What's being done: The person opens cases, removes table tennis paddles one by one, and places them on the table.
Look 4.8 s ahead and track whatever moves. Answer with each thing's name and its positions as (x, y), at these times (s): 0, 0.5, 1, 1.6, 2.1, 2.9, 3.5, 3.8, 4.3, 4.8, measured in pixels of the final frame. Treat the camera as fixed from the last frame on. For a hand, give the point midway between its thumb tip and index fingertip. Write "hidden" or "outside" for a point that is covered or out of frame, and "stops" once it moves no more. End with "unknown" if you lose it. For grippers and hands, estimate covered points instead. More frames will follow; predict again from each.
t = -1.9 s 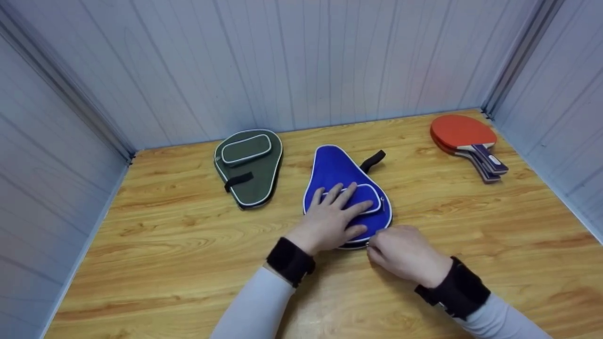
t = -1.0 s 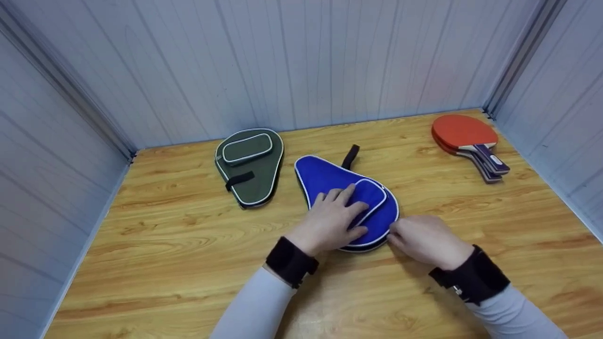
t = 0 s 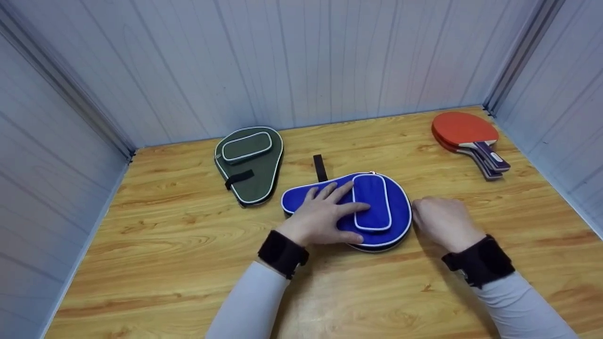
blue paddle case: (353, 211) (353, 210) (352, 210) (353, 210) (352, 205) (356, 195) stops
right hand: (413, 213) (414, 225) (410, 233) (391, 253) (396, 240) (409, 203) (406, 208) (400, 214) (381, 229) (382, 223)

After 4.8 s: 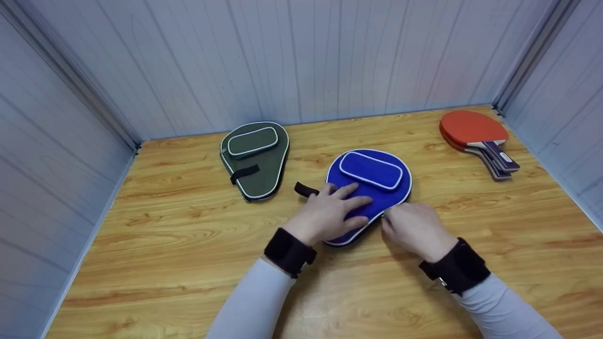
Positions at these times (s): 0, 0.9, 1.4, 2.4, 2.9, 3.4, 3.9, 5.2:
left hand: (367, 207) (371, 208) (369, 206) (362, 194) stops
right hand: (388, 221) (398, 209) (394, 225) (400, 221) (396, 235) (383, 247) (361, 245) (384, 210)

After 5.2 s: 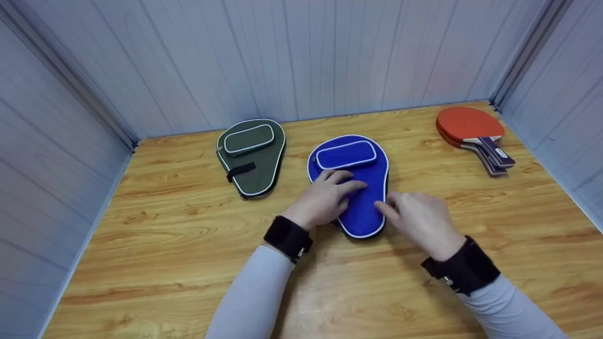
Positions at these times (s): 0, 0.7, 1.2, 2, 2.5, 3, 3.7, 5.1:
blue paddle case: (352, 183) (342, 185) (343, 184) (343, 183) (341, 183) (336, 187) (322, 188) (320, 189)
red paddle with orange handle: hidden hidden hidden (355, 174) (355, 174) (355, 174) (355, 174) (335, 174)
left hand: (354, 189) (363, 193) (356, 186) (347, 183) (329, 184) (300, 193) (273, 191) (273, 195)
right hand: (379, 206) (395, 178) (397, 180) (394, 182) (392, 184) (390, 186) (360, 185) (349, 205)

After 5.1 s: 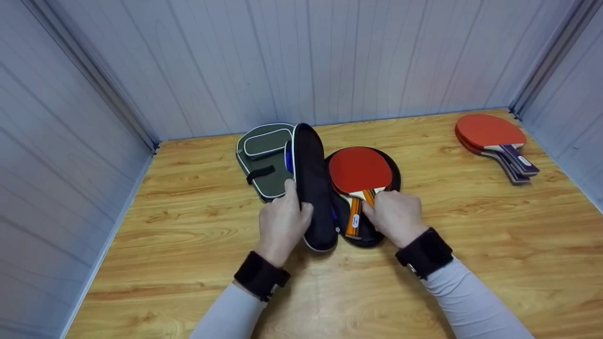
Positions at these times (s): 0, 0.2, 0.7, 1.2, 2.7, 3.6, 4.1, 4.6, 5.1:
red paddle with orange handle: (363, 178) (364, 178) (366, 175) (389, 163) (426, 148) stops
right hand: (370, 210) (373, 207) (381, 200) (403, 187) (431, 172) (431, 176) (428, 163) (396, 166) (359, 195)

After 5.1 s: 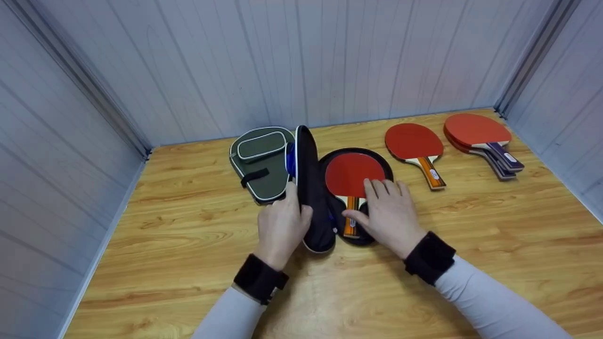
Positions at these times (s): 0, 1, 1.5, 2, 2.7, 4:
red paddle with orange handle: (354, 185) (355, 185) (353, 184) (358, 182) (363, 176) (418, 142)
right hand: (353, 195) (351, 218) (359, 217) (371, 200) (383, 187) (435, 153)

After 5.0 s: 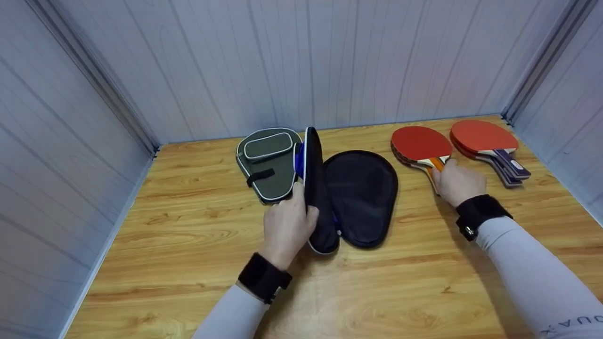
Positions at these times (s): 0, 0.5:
left hand: (302, 198) (327, 189)

